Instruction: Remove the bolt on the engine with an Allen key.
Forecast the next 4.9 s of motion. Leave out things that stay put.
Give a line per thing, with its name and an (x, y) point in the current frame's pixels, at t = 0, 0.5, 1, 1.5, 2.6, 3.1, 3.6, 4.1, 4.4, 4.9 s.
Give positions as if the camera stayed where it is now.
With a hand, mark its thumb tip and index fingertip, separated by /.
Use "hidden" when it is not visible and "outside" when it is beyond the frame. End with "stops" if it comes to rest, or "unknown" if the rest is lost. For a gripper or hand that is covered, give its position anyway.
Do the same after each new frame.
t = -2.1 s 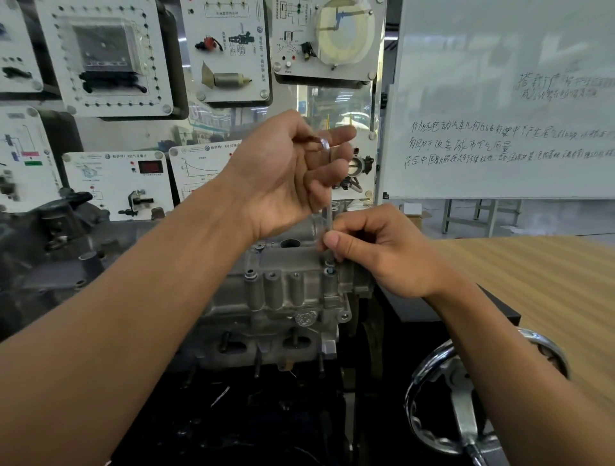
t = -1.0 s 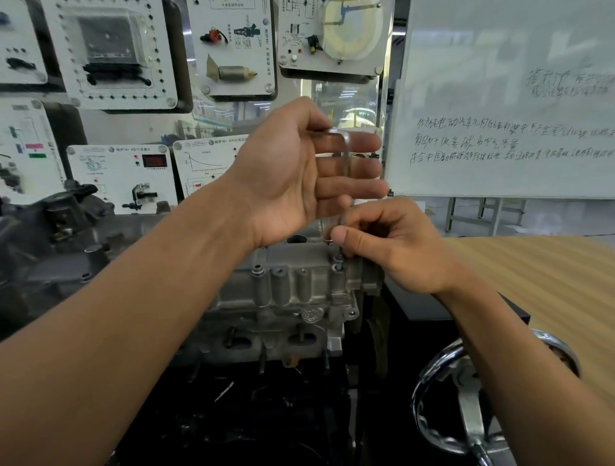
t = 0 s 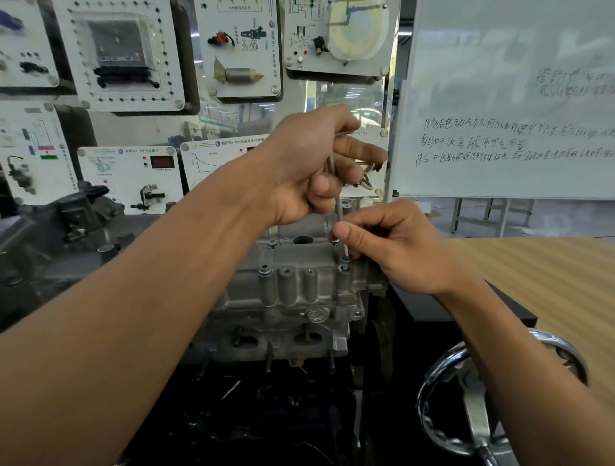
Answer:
silver L-shaped Allen key: (337, 197) (367, 191) (348, 194) (348, 191) (358, 190) (340, 194) (359, 194) (341, 202) (338, 193) (370, 190)
left hand: (357, 126)/(382, 160) (368, 127)/(397, 142) (391, 125)/(375, 145) (339, 131)/(374, 166) (359, 125)/(384, 144) (355, 120)/(350, 151) (398, 128)/(394, 148) (348, 127)/(344, 143) (336, 124)/(361, 118) (381, 125)/(397, 123)
right hand: (338, 218)/(336, 243) (358, 214)/(351, 246) (335, 217)/(332, 219) (336, 223)/(343, 243) (341, 223)/(354, 250) (337, 225)/(347, 250) (343, 224)/(355, 251) (338, 224)/(343, 245) (338, 223)/(335, 239) (346, 223)/(357, 252)

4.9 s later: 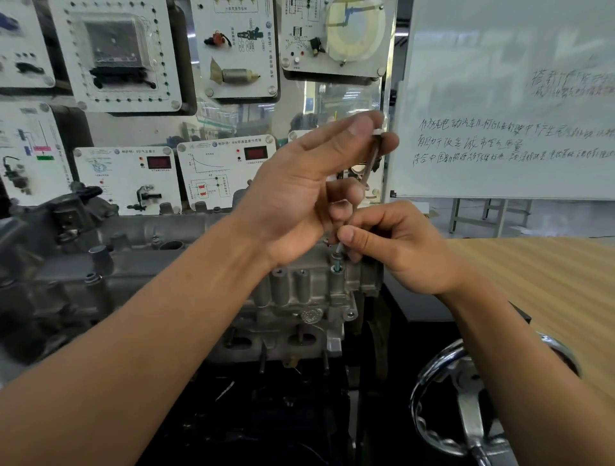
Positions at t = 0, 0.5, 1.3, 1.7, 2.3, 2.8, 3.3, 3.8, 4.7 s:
silver L-shaped Allen key: (361, 190) (340, 189) (348, 206) (340, 191) (358, 185) (355, 185) (351, 199) (361, 195) (327, 196)
left hand: (371, 126)/(387, 123) (332, 132)/(363, 136) (403, 121)/(365, 163) (331, 129)/(355, 150) (352, 193)/(368, 185) (362, 200)/(357, 199) (363, 224)/(351, 211) (347, 227)/(380, 220) (342, 242)/(349, 244)
right hand: (338, 224)/(349, 253) (331, 227)/(341, 254) (331, 226)/(347, 254) (327, 233)/(343, 257) (329, 237)/(351, 257) (338, 230)/(344, 237) (334, 174)/(367, 196) (352, 188)/(353, 216) (320, 189)/(325, 213)

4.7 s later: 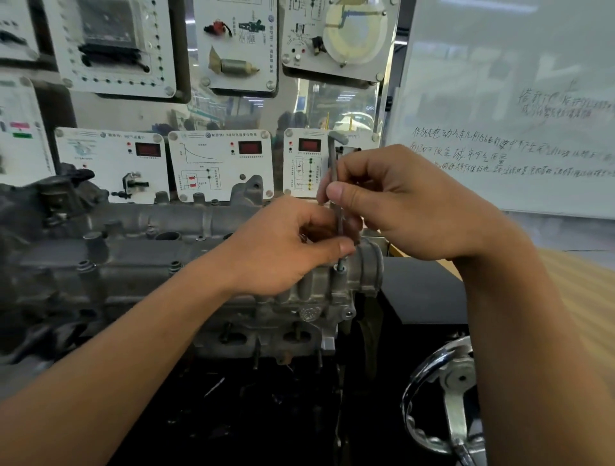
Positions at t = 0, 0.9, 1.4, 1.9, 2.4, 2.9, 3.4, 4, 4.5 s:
silver L-shaped Allen key: (336, 195) (261, 198) (260, 200) (259, 198) (262, 200) (262, 193) (256, 203) (255, 195) (258, 202)
left hand: (347, 242)/(354, 244) (270, 242)/(283, 237) (262, 233)/(279, 228) (276, 233)/(268, 230) (260, 233)/(281, 228) (270, 232)/(281, 223) (272, 231)/(278, 230) (263, 222)/(279, 231) (270, 226)/(273, 246)
right hand: (330, 188)/(334, 212) (255, 171)/(252, 201) (255, 182)/(251, 210) (245, 194)/(255, 199) (259, 188)/(253, 204) (260, 138)/(266, 141) (210, 139)/(234, 167) (255, 131)/(254, 141) (213, 129)/(243, 174)

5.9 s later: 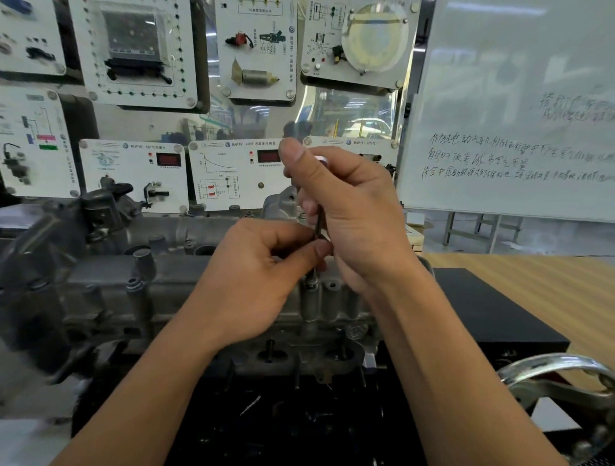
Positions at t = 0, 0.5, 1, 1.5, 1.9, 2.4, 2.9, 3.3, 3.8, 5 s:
left hand: (331, 240)/(332, 263) (325, 244)/(324, 253) (322, 244)/(333, 244) (325, 246)/(330, 249) (324, 246)/(335, 246) (323, 247)/(330, 251) (322, 245)/(330, 247) (324, 251)/(326, 253) (324, 253)/(330, 258) (321, 250)/(329, 262)
right hand: (285, 147)/(292, 192) (315, 150)/(298, 134) (307, 128)/(284, 162) (340, 147)/(317, 149) (310, 135)/(286, 156) (350, 137)/(313, 143) (317, 134)/(294, 156) (343, 138)/(305, 147) (316, 130)/(302, 165) (282, 160)/(297, 173)

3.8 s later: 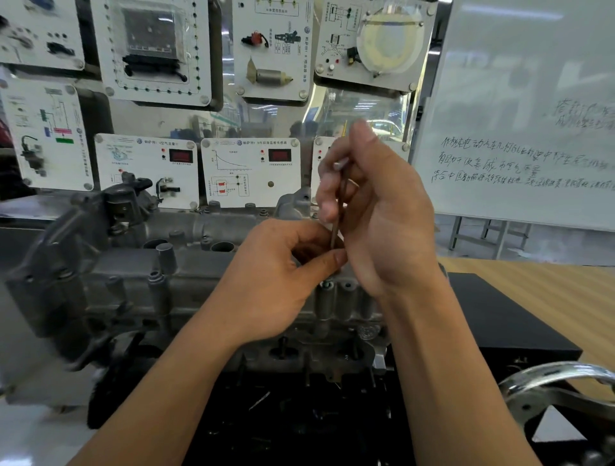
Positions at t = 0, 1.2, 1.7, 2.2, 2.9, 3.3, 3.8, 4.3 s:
silver L-shaped Allen key: (338, 215) (341, 218) (341, 214) (333, 198) (344, 210) (342, 205) stops
left hand: (341, 253)/(348, 258) (339, 251)/(346, 263) (340, 255)/(348, 264) (338, 253)/(352, 268) (333, 244)/(354, 234) (334, 246)/(347, 239) (339, 246)/(350, 245) (338, 248)/(351, 246)
right hand: (344, 133)/(329, 167) (310, 161)/(324, 174) (371, 134)/(338, 131) (341, 132)/(311, 141) (376, 125)/(354, 128) (364, 119)/(347, 143) (332, 154)/(324, 163) (352, 123)/(333, 135)

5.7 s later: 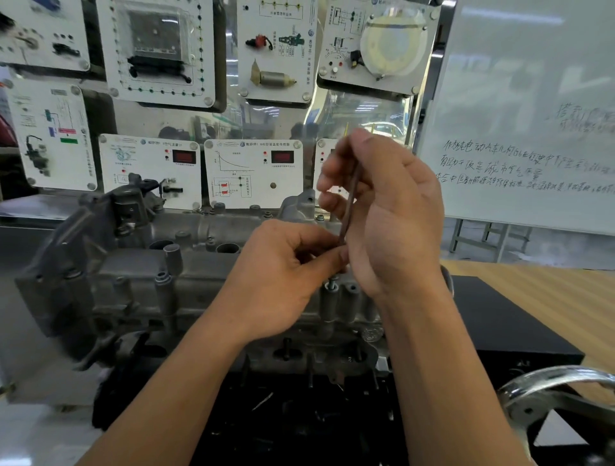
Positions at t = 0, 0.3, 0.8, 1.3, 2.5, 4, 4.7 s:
right hand: (349, 134)/(338, 157) (369, 138)/(351, 141) (348, 133)/(351, 158) (362, 130)/(332, 152) (345, 140)/(350, 160) (374, 127)/(355, 134) (364, 135)/(342, 156)

